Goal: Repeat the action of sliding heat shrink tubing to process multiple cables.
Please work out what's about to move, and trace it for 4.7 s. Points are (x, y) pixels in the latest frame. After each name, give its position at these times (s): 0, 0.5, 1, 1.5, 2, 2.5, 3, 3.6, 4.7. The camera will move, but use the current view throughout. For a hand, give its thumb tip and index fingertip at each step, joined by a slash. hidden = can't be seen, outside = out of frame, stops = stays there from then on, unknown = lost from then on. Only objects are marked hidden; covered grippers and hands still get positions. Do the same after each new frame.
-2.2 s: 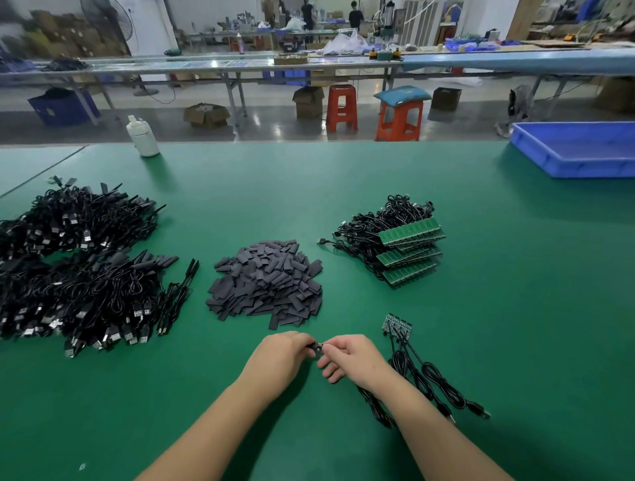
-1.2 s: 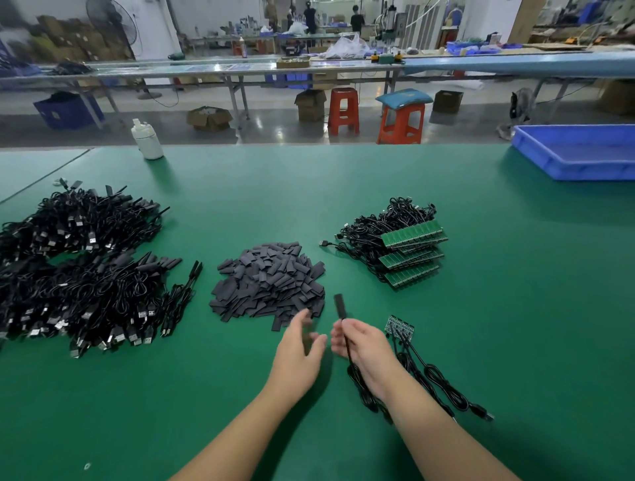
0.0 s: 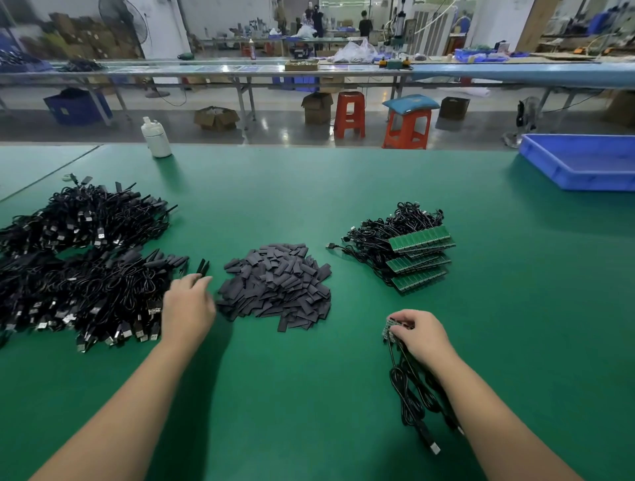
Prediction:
black USB cable with circuit board: (405, 392) (386, 381) (387, 383) (357, 345) (304, 366) (333, 387) (339, 388) (357, 406) (358, 409)
black USB cable with circuit board: hidden hidden hidden (389, 345) (403, 341) stops
black USB cable with circuit board: (433, 395) (416, 381) (414, 390) (434, 372) (439, 369) stops
dark heat shrink sleeve: hidden hidden hidden hidden hidden hidden hidden (282, 324) (304, 354)
left hand: (205, 297)/(205, 281) (364, 327)/(367, 324) (364, 325)/(364, 337) (321, 314)/(328, 314) (330, 315)/(335, 315) (329, 321)/(327, 327) (302, 311)/(300, 319) (279, 329)/(273, 330) (302, 356)/(303, 347)
right hand: (392, 326)/(390, 318) (367, 318)/(363, 316) (370, 314)/(366, 317) (419, 291)/(413, 292) (437, 287)/(435, 274) (327, 331)/(319, 334) (331, 340)/(327, 335) (329, 350)/(324, 345) (332, 355)/(323, 350)

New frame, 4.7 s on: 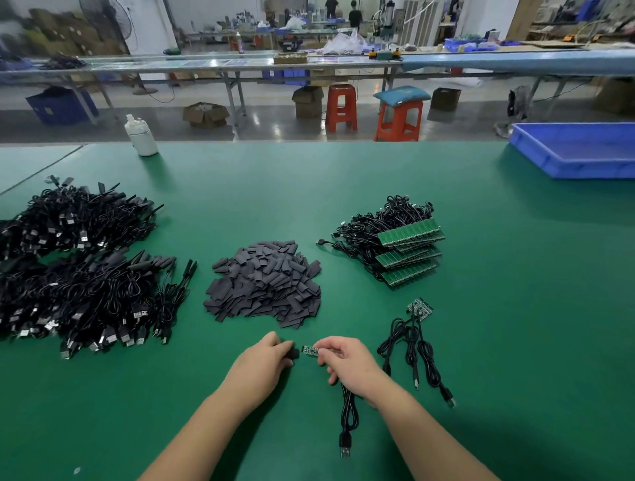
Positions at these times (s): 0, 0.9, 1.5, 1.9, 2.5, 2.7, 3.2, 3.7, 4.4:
dark heat shrink sleeve: (294, 353) (298, 352) (302, 351) (310, 356) (310, 355) (309, 356) (311, 356) (310, 356) (320, 353)
left hand: (292, 355)/(293, 346) (293, 352)/(299, 341) (298, 354)/(305, 345) (309, 357)/(314, 349) (307, 352)/(314, 348) (306, 353)/(313, 349) (307, 357)/(314, 348) (309, 358)/(313, 345) (301, 362)/(316, 327)

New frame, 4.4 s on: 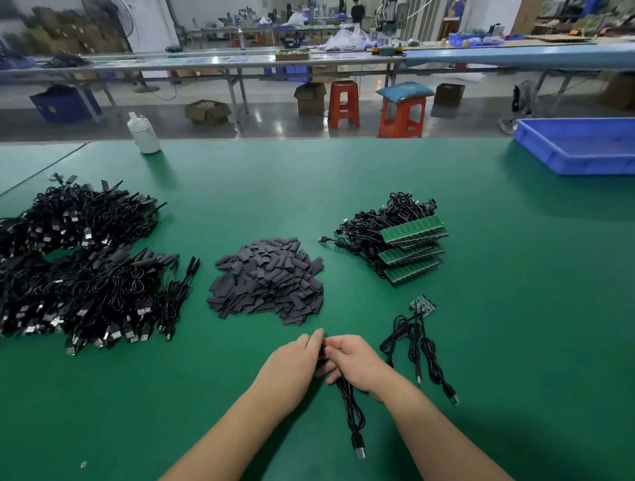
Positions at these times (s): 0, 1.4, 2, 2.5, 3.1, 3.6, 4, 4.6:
black USB cable with circuit board: (351, 404) (318, 360) (174, 295) (181, 302) (190, 312) stops
black USB cable with circuit board: (396, 333) (396, 333) (396, 333) (384, 344) (374, 341) (357, 324) (364, 333) (377, 301)
black USB cable with circuit board: (415, 346) (415, 346) (415, 346) (411, 347) (385, 340) (366, 321) (372, 330) (386, 306)
black USB cable with circuit board: (432, 360) (432, 360) (432, 360) (435, 364) (408, 342) (379, 318) (385, 324) (397, 301)
dark heat shrink sleeve: (322, 349) (342, 289) (259, 281) (201, 275) stops
left hand: (304, 358)/(318, 324) (320, 346)/(319, 344) (172, 302)/(161, 292) (197, 305)/(194, 294) (369, 303)/(359, 306) (360, 276)/(362, 264) (361, 279)/(360, 289) (346, 280)/(352, 283)
right hand: (326, 349)/(311, 349) (339, 300)/(339, 296) (397, 312)/(422, 309) (409, 308)/(424, 303) (370, 290)/(365, 285) (372, 275)/(368, 271) (368, 276)/(366, 276) (415, 253)/(414, 252)

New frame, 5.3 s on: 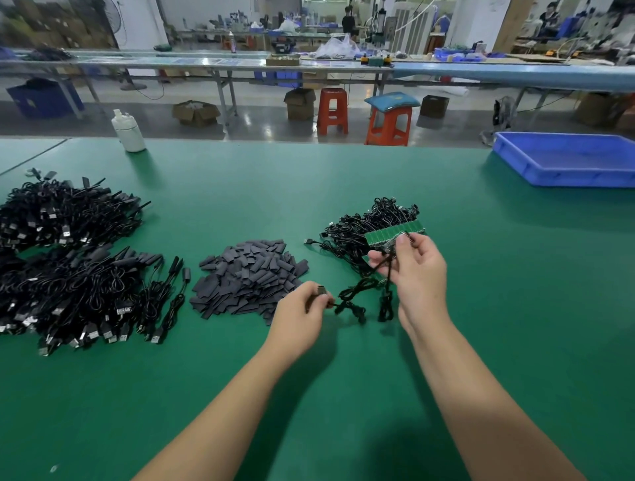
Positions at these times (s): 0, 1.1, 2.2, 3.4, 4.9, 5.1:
black USB cable with circuit board: (349, 309) (340, 340) (351, 367) stops
black USB cable with circuit board: (359, 288) (394, 322) stops
black USB cable with circuit board: (386, 303) (400, 313) stops
left hand: (321, 295)/(324, 304) (309, 314)/(309, 311) (277, 302)/(282, 298) (292, 345)/(296, 336) (300, 340)/(304, 328) (304, 340)/(308, 332)
right hand: (401, 238)/(395, 237) (326, 304)/(317, 312) (325, 343)/(320, 339) stops

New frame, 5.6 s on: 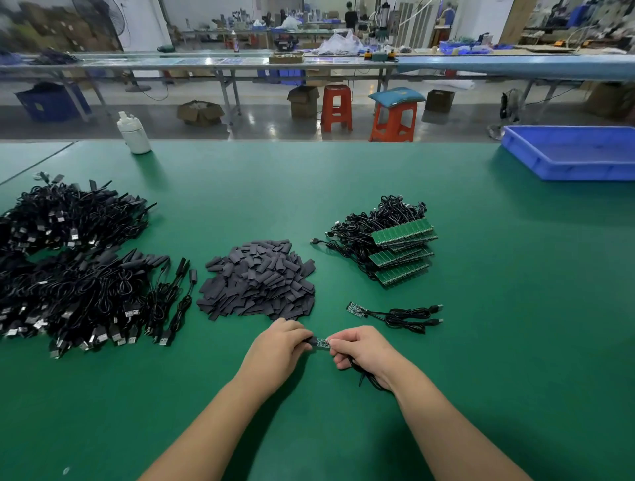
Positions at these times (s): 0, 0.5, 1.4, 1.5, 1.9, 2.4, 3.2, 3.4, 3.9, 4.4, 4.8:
black USB cable with circuit board: (363, 372) (363, 372) (357, 373) (350, 365) (323, 349) (262, 333) (177, 312) stops
black USB cable with circuit board: (403, 323) (403, 323) (403, 323) (403, 323) (403, 323) (409, 341) (420, 371) (414, 371) (366, 363) stops
black USB cable with circuit board: (410, 313) (410, 313) (410, 313) (410, 313) (410, 313) (431, 329) (419, 363) (412, 363) stops
dark heat shrink sleeve: (312, 341) (321, 344) (325, 332) (333, 308) (332, 289) hidden hidden hidden hidden hidden hidden
left hand: (309, 340)/(314, 333) (320, 342)/(325, 338) (317, 343)/(322, 302) (318, 329)/(313, 308) (323, 342)/(323, 347) (179, 306)/(164, 313) (327, 332)/(330, 332) (337, 331)/(335, 334) (338, 321)/(334, 325) (337, 325)/(333, 329) (334, 325)/(330, 330)
right hand: (331, 345)/(327, 344) (328, 345)/(325, 344) (330, 339)/(319, 342) (333, 319)/(323, 320) (337, 304)/(329, 302) (370, 320)/(384, 323) (347, 338)/(355, 323) (340, 338)/(339, 336) (344, 319)/(340, 318) (345, 319)/(344, 316) (341, 320)/(336, 319)

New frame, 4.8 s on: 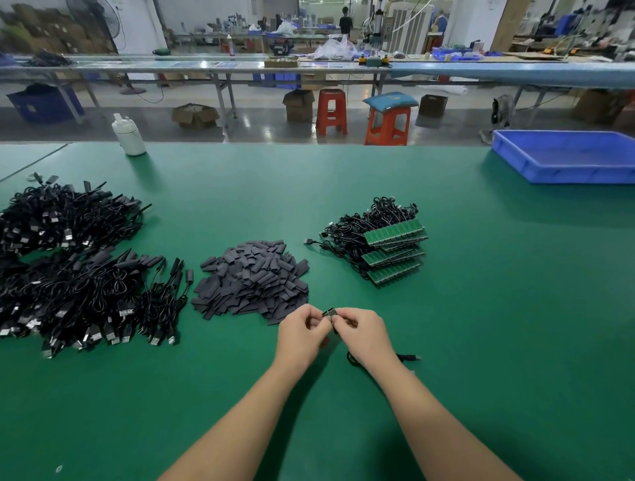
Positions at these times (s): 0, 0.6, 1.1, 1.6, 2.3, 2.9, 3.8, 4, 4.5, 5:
black USB cable with circuit board: (355, 359) (354, 357) (351, 358) (357, 347) (348, 341) (347, 343) (360, 348) (360, 349) stops
black USB cable with circuit board: (401, 357) (400, 356) (396, 356) (364, 337) (359, 331) (355, 333) (372, 333) (376, 337) (386, 347) (388, 348)
left hand: (327, 322)/(323, 327) (326, 318)/(327, 325) (324, 321)/(322, 326) (328, 319)/(329, 326) (317, 306)/(322, 310) (329, 316)/(333, 319) (337, 318)/(340, 315) (336, 319)/(334, 320) (266, 314)/(262, 302) (265, 316)/(264, 310)
right hand: (334, 318)/(329, 317) (335, 314)/(331, 310) (333, 317)/(329, 313) (348, 297)/(347, 292) (342, 305)/(338, 303) (342, 304)/(340, 302) (349, 297)/(341, 299) (336, 315)/(334, 326) (344, 322)/(343, 328) (352, 314)/(346, 313)

